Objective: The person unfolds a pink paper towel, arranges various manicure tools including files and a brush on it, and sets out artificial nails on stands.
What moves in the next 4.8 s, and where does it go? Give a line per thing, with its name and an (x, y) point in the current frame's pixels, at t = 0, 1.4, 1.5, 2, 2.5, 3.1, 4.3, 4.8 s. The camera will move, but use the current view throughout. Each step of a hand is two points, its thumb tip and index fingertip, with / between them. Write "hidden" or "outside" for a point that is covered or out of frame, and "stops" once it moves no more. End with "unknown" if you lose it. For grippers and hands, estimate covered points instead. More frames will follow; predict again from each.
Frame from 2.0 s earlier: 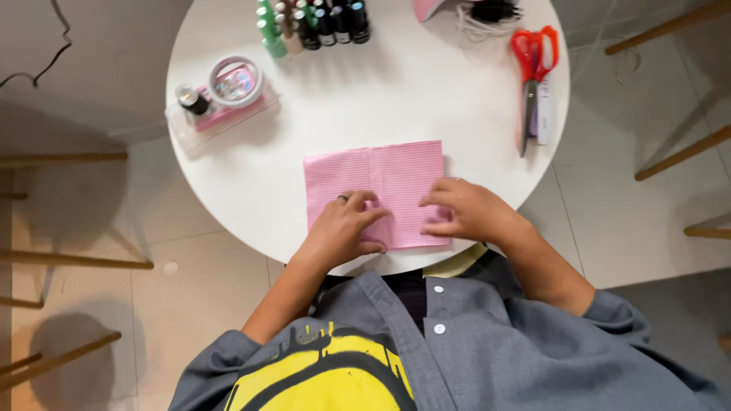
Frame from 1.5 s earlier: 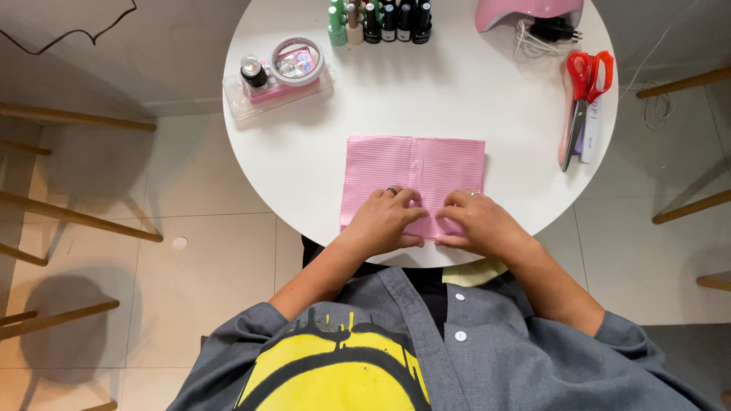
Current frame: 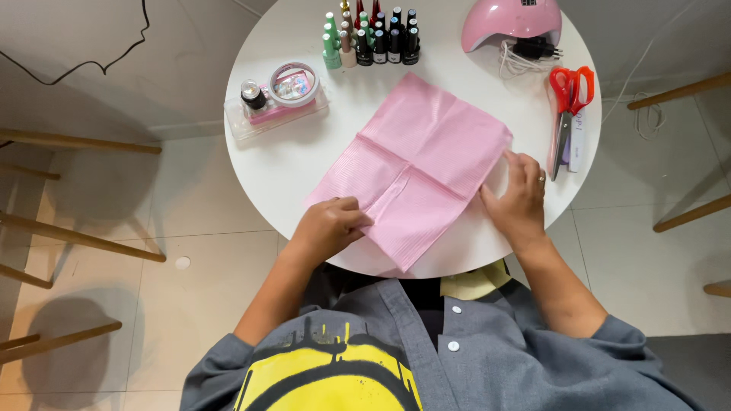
pink paper towel: (409, 169) (413, 122) (423, 109) (400, 167) (402, 176) (397, 166) stops
clear plastic case: (275, 118) (275, 118) (275, 118) (275, 118) (275, 118) (275, 118) (273, 83) (268, 81)
left hand: (363, 230)/(364, 225) (316, 88)/(319, 75) (291, 84)/(301, 67) (330, 240)/(336, 224) (350, 231)/(338, 199) (279, 168)/(267, 153) (260, 108)/(234, 91) (256, 112)/(220, 85)
right hand: (485, 187)/(506, 152) (524, 95)/(540, 99) (581, 106)/(589, 105) (490, 233)/(502, 231) (480, 215)/(485, 198) (389, 186)/(390, 159) (311, 175)/(320, 134) (314, 170)/(323, 127)

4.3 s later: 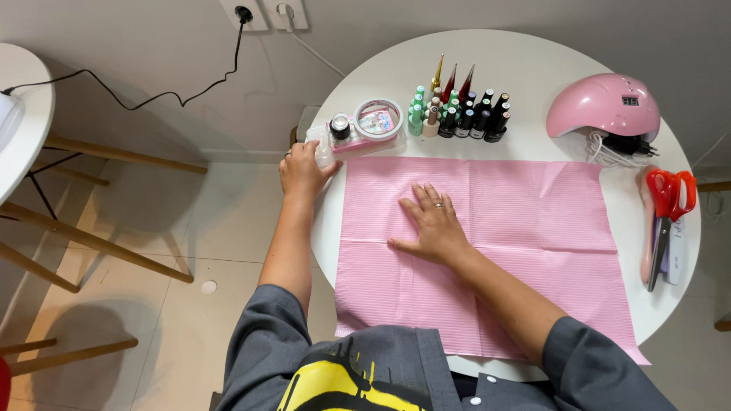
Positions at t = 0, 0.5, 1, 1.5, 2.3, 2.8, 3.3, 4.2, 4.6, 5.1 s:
red-handled scissors: (665, 219) (665, 219) (665, 219) (665, 219) (659, 214) (681, 219) (607, 261) (600, 264) stops
white tape roll: (378, 119) (378, 119) (378, 119) (378, 119) (378, 119) (378, 119) (378, 119) (378, 119) (371, 114) (424, 145)
left hand: (339, 164)/(316, 145) (338, 171)/(309, 142) (428, 298)/(422, 258) (436, 305)/(425, 262) (479, 308)/(476, 267) (473, 306)/(470, 268) (474, 305)/(472, 267) (406, 294)/(405, 258) (399, 295)/(394, 260) (403, 292)/(399, 259)
right hand: (389, 245)/(402, 203) (394, 241)/(406, 197) (532, 284)/(557, 250) (552, 293)/(576, 259) (649, 248)/(661, 253) (682, 264)/(686, 267) (615, 302)/(624, 306) (395, 171)/(395, 153) (381, 141)/(379, 131) (439, 175)/(439, 168)

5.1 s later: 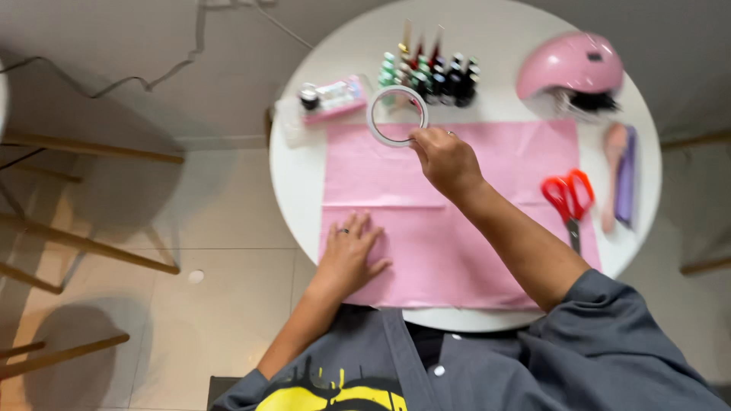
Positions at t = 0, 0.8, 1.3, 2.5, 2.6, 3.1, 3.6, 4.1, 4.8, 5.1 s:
red-handled scissors: (572, 219) (572, 219) (572, 219) (575, 229) (571, 230) stops
white tape roll: (397, 115) (590, 257) (587, 264) stops
pink dust brush: (612, 171) (612, 171) (630, 165) (678, 178) (682, 176) outside stops
grey-white nail file: (635, 183) (635, 183) (635, 183) (635, 183) (635, 183) (648, 173) (631, 176) (634, 177) (646, 175) (662, 172)
left hand: (386, 263)/(380, 231) (531, 286)/(534, 251) (538, 267)/(543, 232) (577, 199)/(562, 182) (571, 197)/(557, 182) (573, 192)/(562, 178) (606, 204)/(610, 190) (611, 203)/(612, 189) (610, 201)/(610, 186) (614, 194)/(615, 180)
right hand: (414, 144)/(414, 138) (608, 292)/(611, 277) (614, 202)/(622, 209) (620, 219)/(622, 225) (619, 218)/(620, 223) (650, 197)/(660, 197) (622, 211)/(645, 197) (629, 206)/(636, 199) (632, 204)/(639, 197) (656, 200)/(657, 197)

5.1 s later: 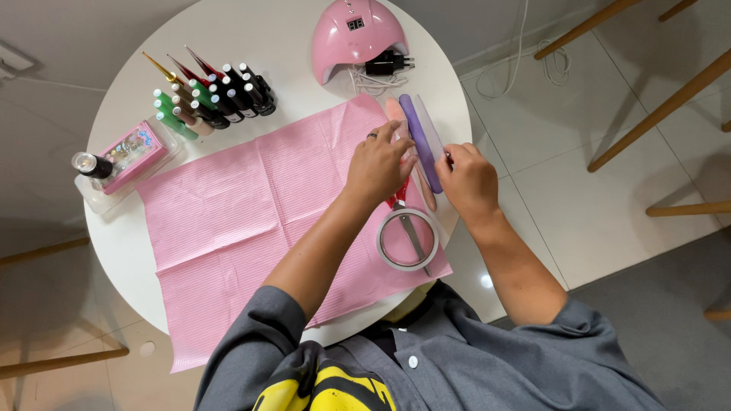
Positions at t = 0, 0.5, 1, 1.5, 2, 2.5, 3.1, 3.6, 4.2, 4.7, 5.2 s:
pink dust brush: (405, 137) (405, 137) (405, 137) (405, 137) (405, 137) (405, 137) (405, 137) (433, 129) (414, 118) (419, 108) (408, 120)
purple nail buffer: (420, 143) (417, 138) (415, 126) (440, 123) (431, 118) (400, 137) (396, 139) (403, 152) (397, 143) stops
grey-white nail file: (431, 131) (391, 142) (391, 143) (416, 140) (406, 139) (406, 139) (406, 139) (406, 139) (411, 134) (418, 133) (422, 155)
left hand: (413, 161)/(410, 146) (387, 138)/(382, 140) (388, 141)/(379, 133) (411, 138)/(396, 130) (359, 150)/(355, 127) (336, 193)/(316, 158) (334, 196)/(314, 160) (384, 168)/(380, 147) (422, 186)/(410, 147) (422, 190)/(410, 143) (420, 193)/(406, 143)
right hand: (446, 156)/(447, 152) (421, 151)/(430, 147) (420, 152)/(427, 150) (439, 144)/(444, 143) (434, 150)/(438, 145) (406, 162)/(411, 156) (402, 162)/(409, 161) (454, 146)/(458, 143) (413, 142)/(435, 140) (420, 139)/(436, 130) (418, 146)/(425, 141)

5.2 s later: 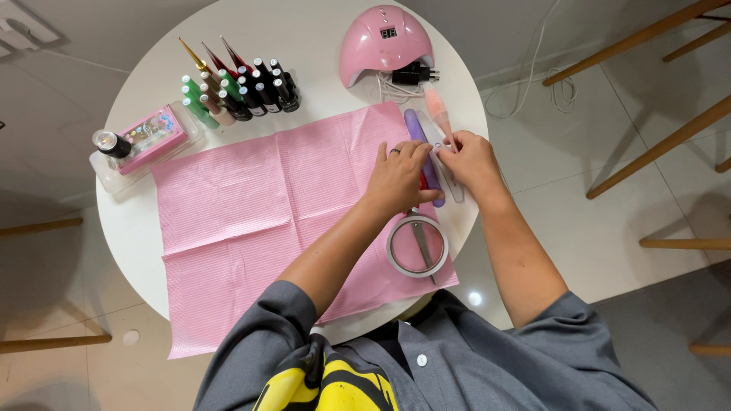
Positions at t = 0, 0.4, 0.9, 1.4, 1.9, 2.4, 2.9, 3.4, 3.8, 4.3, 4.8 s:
pink dust brush: (443, 123) (442, 123) (443, 127) (441, 131) (442, 129) (443, 137) (443, 143) stops
grey-white nail file: (445, 160) (440, 154) (434, 149) (434, 156) stops
pink nail lamp with cord: (386, 43) (386, 43) (386, 43) (386, 43) (386, 43) (386, 43) (381, 45) (355, 29) stops
left hand: (438, 198)/(429, 148) (436, 196)/(429, 146) (438, 197)/(431, 149) (439, 197)/(430, 148) (436, 196)/(428, 148) (431, 193)/(423, 145) (373, 178)/(353, 134) (329, 182)/(306, 141) (196, 196)/(193, 194) (114, 160)/(70, 132) (119, 149)/(92, 124)
right hand: (439, 152)/(445, 148) (432, 153)/(444, 150) (451, 147)/(454, 143) (447, 151)/(451, 144) (441, 149)/(452, 142) (444, 141)/(455, 135) (408, 95)/(407, 84) (374, 82)/(376, 67) (282, 161)/(287, 148) (157, 165)/(131, 144) (155, 146)/(134, 140)

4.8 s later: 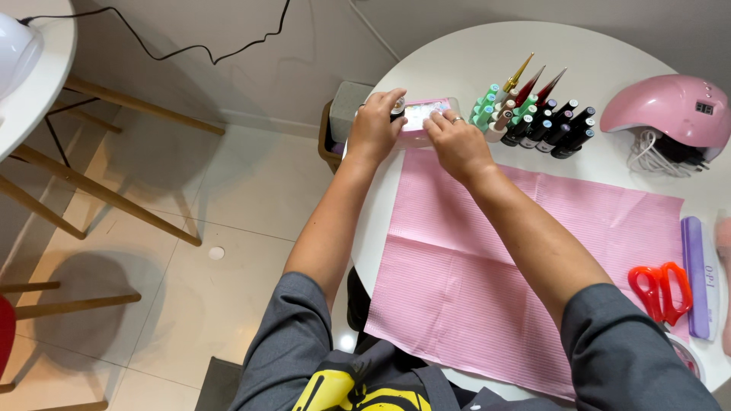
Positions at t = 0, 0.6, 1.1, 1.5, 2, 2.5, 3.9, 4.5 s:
pink box of nail stands: (424, 116) (452, 209) (441, 213) stops
small black jar: (396, 113) (421, 205) (471, 220) (513, 190) (515, 178) (546, 181) (541, 177) (541, 177)
small clear jar: (396, 105) (423, 199) (490, 216) (561, 193) (557, 188) (566, 184) stops
clear plastic case: (417, 132) (417, 132) (417, 132) (417, 132) (417, 132) (417, 132) (407, 125) (449, 184)
left hand: (402, 122)/(403, 92) (435, 218)/(437, 188) (488, 231)/(498, 208) (522, 209)/(537, 178) (525, 194)/(537, 165) (552, 194)/(568, 163) (377, 148)/(354, 137) (397, 215)/(373, 188)
right hand: (440, 135)/(427, 123) (471, 239)/(462, 228) (492, 230)/(503, 210) (561, 201)/(578, 184) (558, 198)/(571, 180) (567, 193)/(579, 178) (436, 164)/(450, 143) (532, 230)/(545, 206)

